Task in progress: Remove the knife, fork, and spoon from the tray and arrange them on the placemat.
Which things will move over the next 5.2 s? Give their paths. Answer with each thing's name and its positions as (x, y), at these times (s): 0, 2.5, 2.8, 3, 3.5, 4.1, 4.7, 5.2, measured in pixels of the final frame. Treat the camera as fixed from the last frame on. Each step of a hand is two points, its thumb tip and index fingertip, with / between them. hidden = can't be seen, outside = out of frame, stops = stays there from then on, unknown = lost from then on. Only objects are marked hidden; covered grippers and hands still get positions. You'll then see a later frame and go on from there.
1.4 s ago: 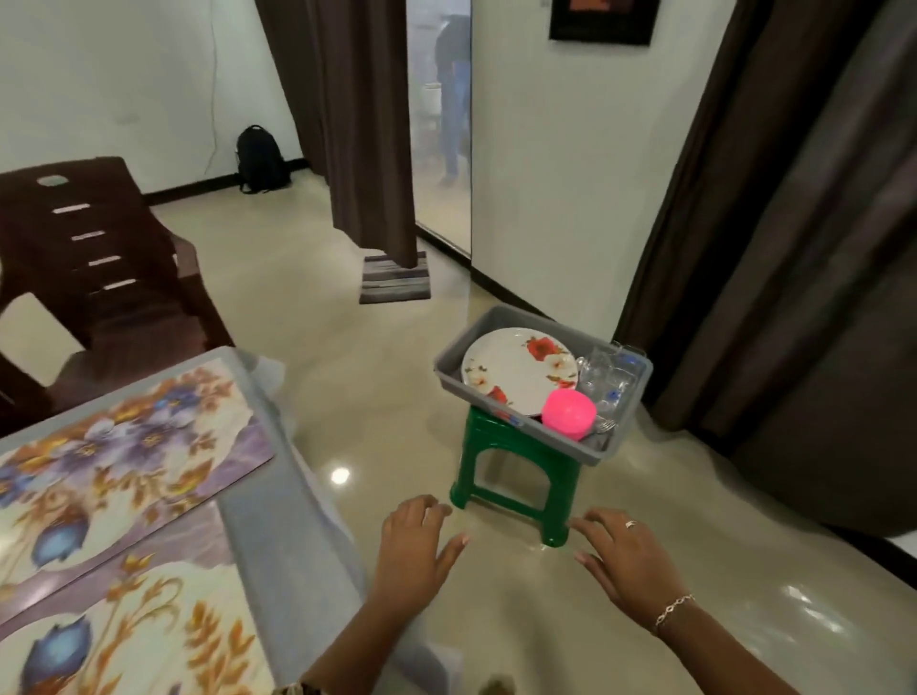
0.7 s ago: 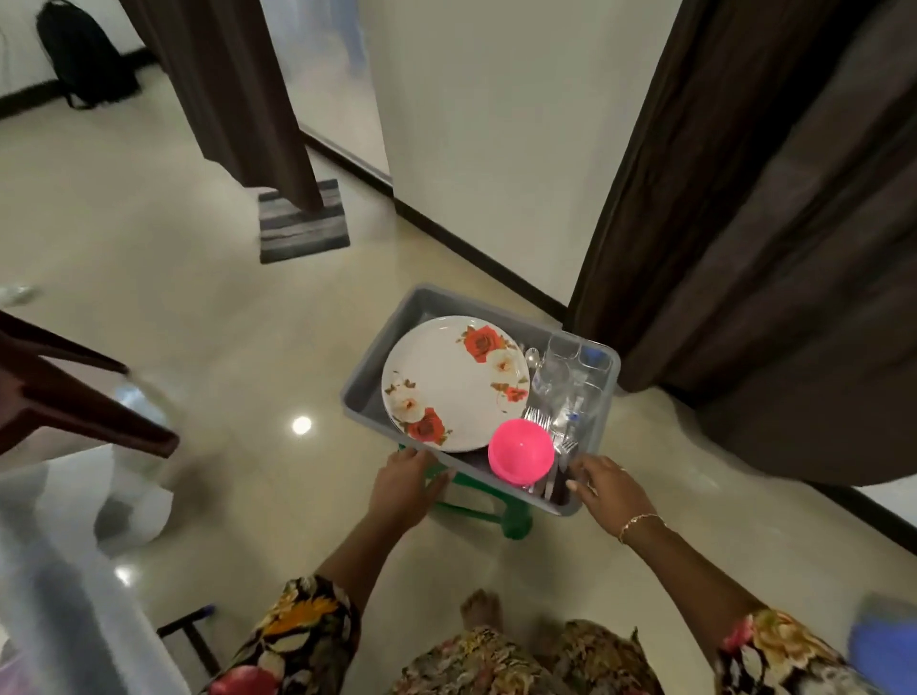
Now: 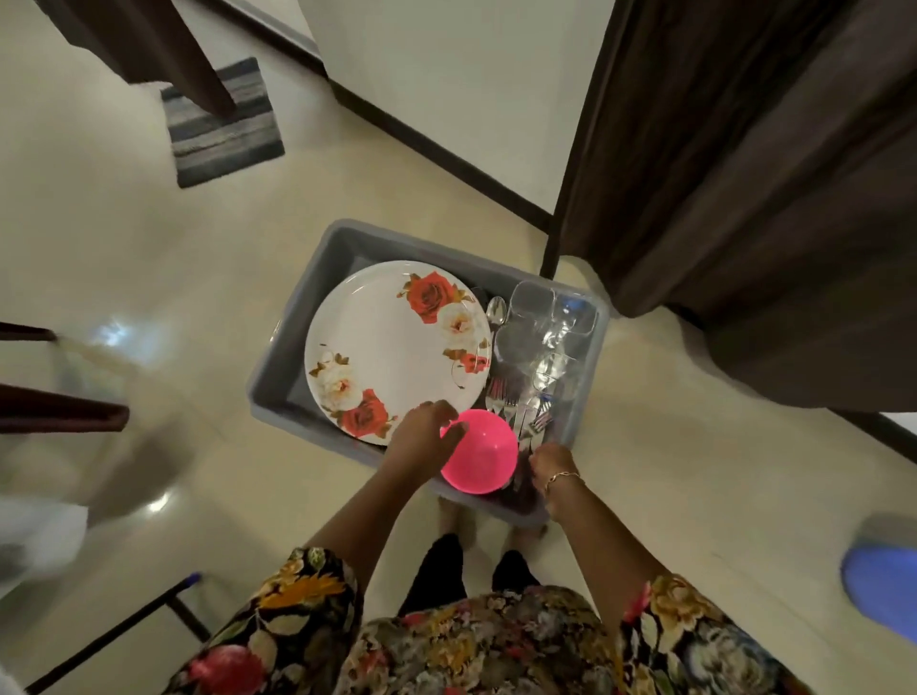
left hand: (461, 419)/(453, 413) (505, 410)/(504, 414) (506, 410)/(506, 410) (506, 409)/(507, 409) (502, 412)/(511, 412) (509, 418)/(514, 418) (526, 397)/(522, 394) (553, 373)/(580, 326)
right hand: (533, 454)/(530, 453) (518, 423)/(513, 426) (521, 417)/(531, 418) (519, 416)/(521, 419) (520, 413)/(519, 419) (517, 418)/(520, 420) (516, 443)/(512, 447) (524, 436)/(524, 433)

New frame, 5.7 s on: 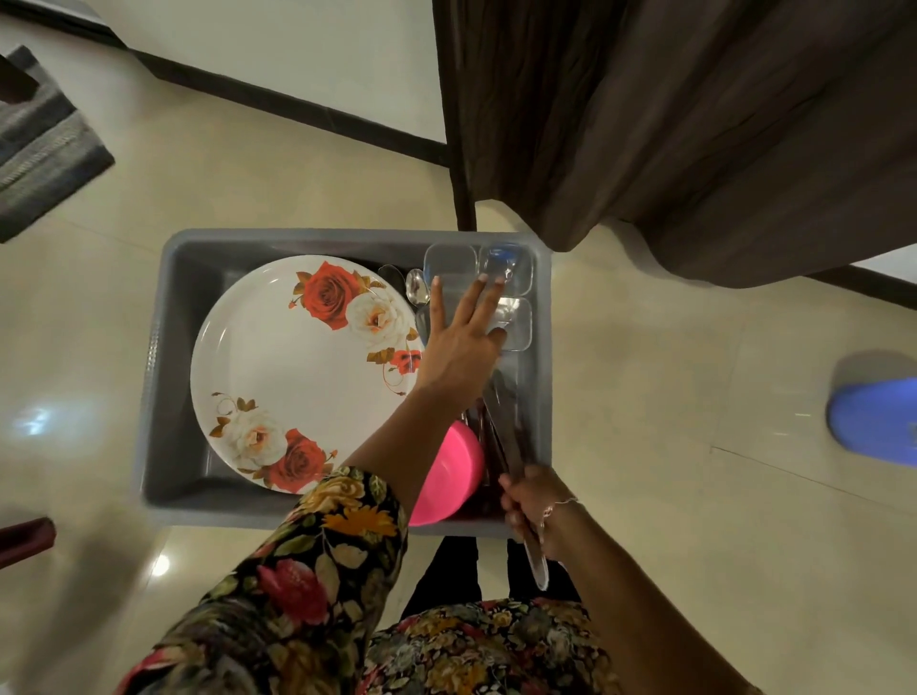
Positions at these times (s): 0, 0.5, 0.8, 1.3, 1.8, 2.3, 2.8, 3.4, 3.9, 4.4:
steel table knife: (513, 466) (490, 450) (292, 415) hidden hidden hidden hidden outside outside outside
left hand: (493, 351)/(497, 334) (376, 370)/(404, 369) (323, 389)/(369, 403) unknown
right hand: (502, 478)/(502, 486) (490, 499)/(498, 507) (285, 476)/(244, 459) outside unknown

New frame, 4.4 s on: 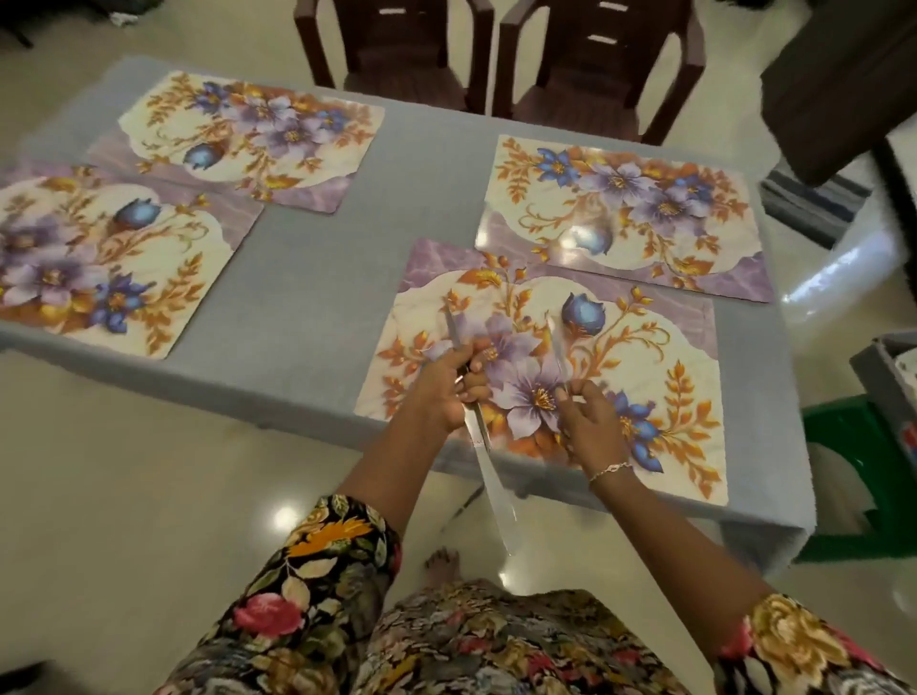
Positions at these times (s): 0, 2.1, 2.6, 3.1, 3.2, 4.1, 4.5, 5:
steel table knife: (562, 358) (439, 500) (379, 545) (258, 652) (274, 633) (575, 393) (705, 345) (767, 357)
steel table knife: hidden hidden hidden hidden hidden (562, 389) (614, 363) (624, 331)
steel table knife: (480, 437) (389, 538) (373, 573) (316, 582) (328, 549) (506, 425) (577, 378) (592, 362)
left hand: (472, 345)/(489, 347) (355, 516)/(362, 512) (318, 565)/(325, 560) (252, 573)/(251, 582) (251, 542)/(256, 545) (533, 359)/(536, 376) (602, 339)/(603, 340) (616, 318)/(621, 327)
right hand: (556, 387)/(557, 399) (452, 513)/(459, 515) (409, 552)/(408, 558) (321, 618)/(332, 608) (324, 567)/(334, 577) (555, 381)/(541, 405) (665, 366)/(650, 364) (742, 403)/(739, 398)

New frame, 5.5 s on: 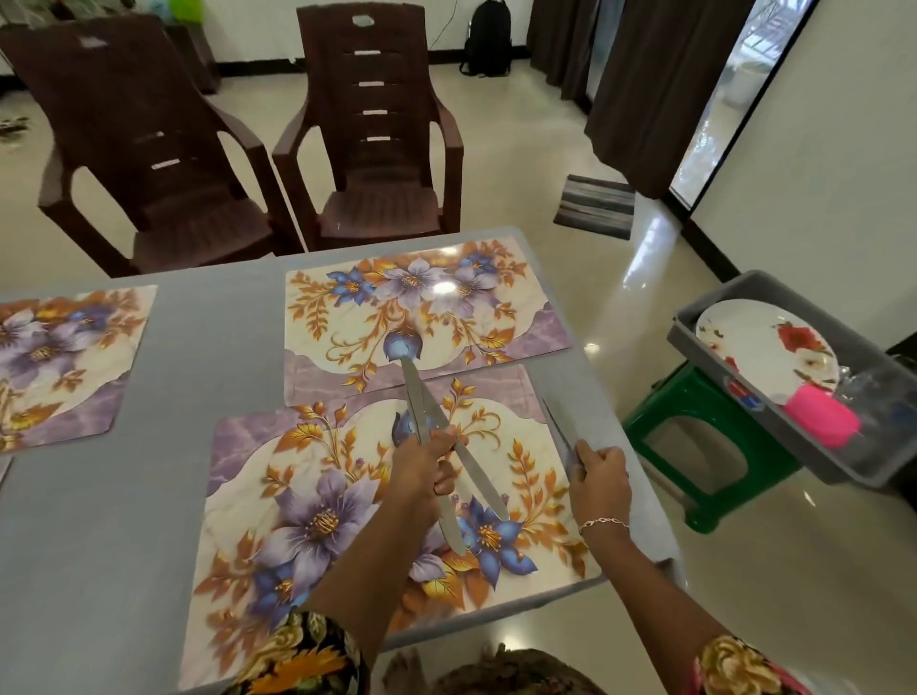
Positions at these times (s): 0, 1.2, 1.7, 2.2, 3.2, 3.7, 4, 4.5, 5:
steel table knife: (565, 444) (560, 439) (557, 432) (535, 456) (541, 471) stops
steel table knife: (461, 447) (456, 455) (452, 460) (444, 464) (207, 595) outside outside outside outside
steel table knife: (438, 487) (434, 494) (431, 497) (422, 505) (179, 667) outside outside outside outside
left hand: (452, 432)/(456, 443) (445, 437)/(446, 451) (441, 443)/(439, 456) (436, 451)/(434, 461) (204, 597)/(199, 602) outside outside outside outside
right hand: (576, 462)/(581, 441) (570, 454)/(580, 435) (576, 455)/(577, 460) (544, 463)/(548, 469) (219, 600)/(214, 608) outside outside outside outside

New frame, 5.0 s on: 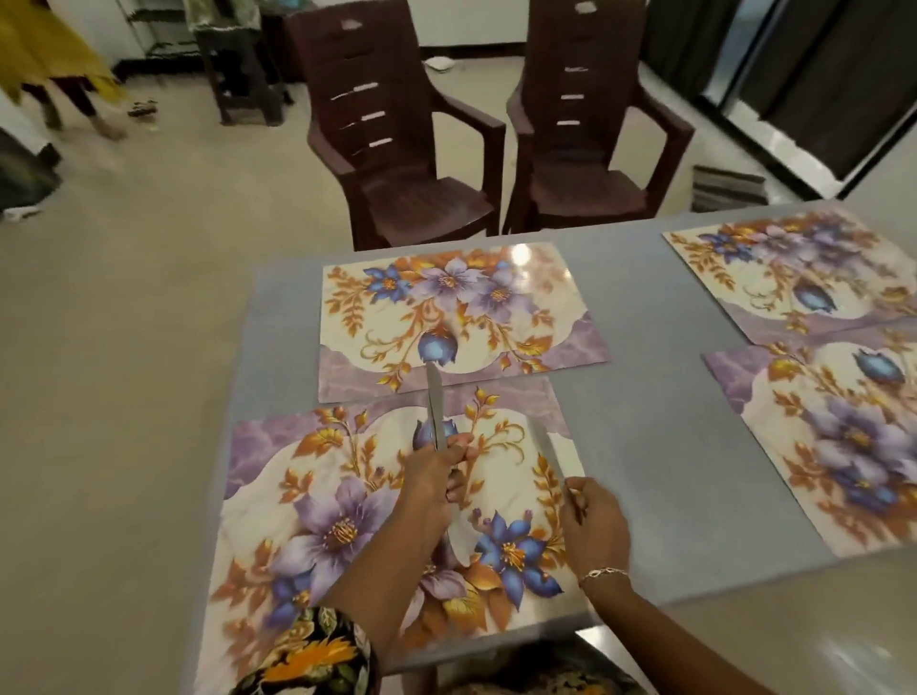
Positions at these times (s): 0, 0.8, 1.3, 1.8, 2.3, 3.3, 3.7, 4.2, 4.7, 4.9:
steel table knife: (556, 466) (568, 470) (564, 473) (574, 486) stops
steel table knife: (437, 423) (419, 426) (389, 457) (265, 623) outside outside (90, 147) (215, 65) (301, 67) (339, 73)
steel table knife: (451, 499) (432, 499) (416, 510) (314, 627) (28, 658) outside (104, 218) (232, 135) (320, 137) (363, 147)
left hand: (461, 450)/(472, 443) (446, 449)/(462, 450) (421, 473)/(441, 466) (336, 590)/(351, 579) (37, 608)/(50, 592) (4, 287)/(8, 287) (133, 188)/(131, 197) (262, 126)/(244, 131) (348, 134)/(325, 138) (388, 147)/(364, 153)
right hand: (565, 496)/(564, 489) (572, 504)/(582, 490) (562, 507)/(572, 487) (364, 626)/(355, 640) (83, 626)/(49, 649) (8, 283)/(1, 289) (127, 191)/(128, 193) (248, 117)/(248, 125) (346, 139)/(340, 134) (386, 156)/(378, 154)

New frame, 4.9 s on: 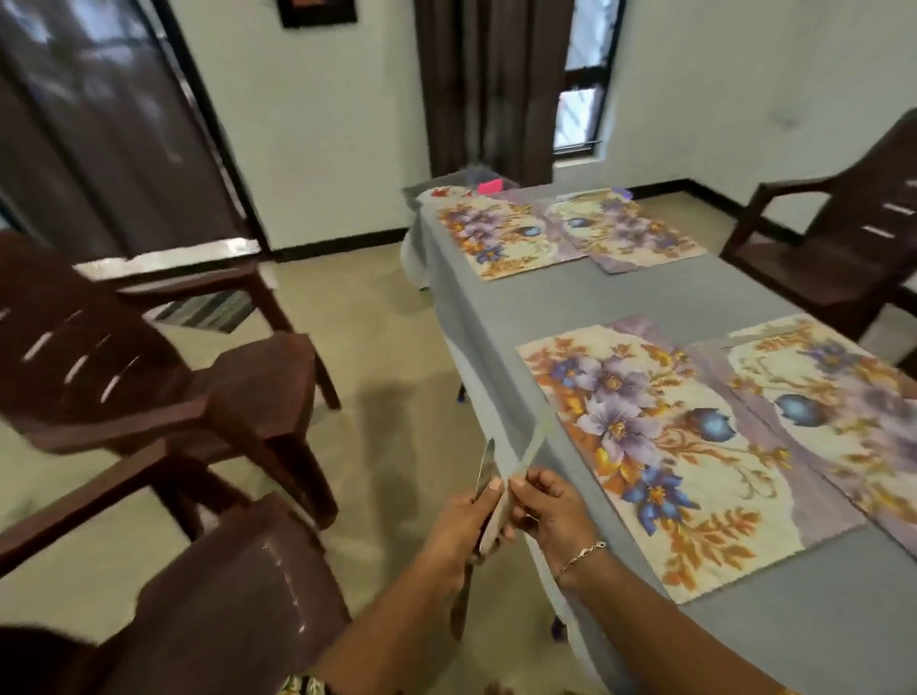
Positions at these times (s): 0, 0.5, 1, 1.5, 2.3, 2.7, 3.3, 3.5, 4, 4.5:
steel table knife: (513, 484) (666, 382) (736, 383) (744, 397) (684, 380) (684, 380) hidden hidden hidden hidden
steel table knife: (471, 542) (558, 420) (635, 382) (644, 367) (617, 354) (543, 316) (458, 227) (463, 200) (497, 180) (529, 217)
left hand: (499, 477)/(520, 517) (581, 382)/(593, 410) (650, 376)/(667, 375) (661, 366)/(678, 365) (648, 340)/(654, 347) (555, 296)/(568, 296) (458, 223)/(463, 229) (448, 206)/(454, 221) (471, 196)/(463, 195) (494, 215)/(497, 222)
right hand: (507, 483)/(515, 493) (646, 448)/(646, 441) (729, 508)/(749, 512) (731, 525)/(755, 548) (709, 484)/(729, 485) (587, 334)/(584, 331) (449, 214)/(444, 211) (460, 199)/(451, 200) (474, 191)/(473, 186) (518, 216)/(530, 224)

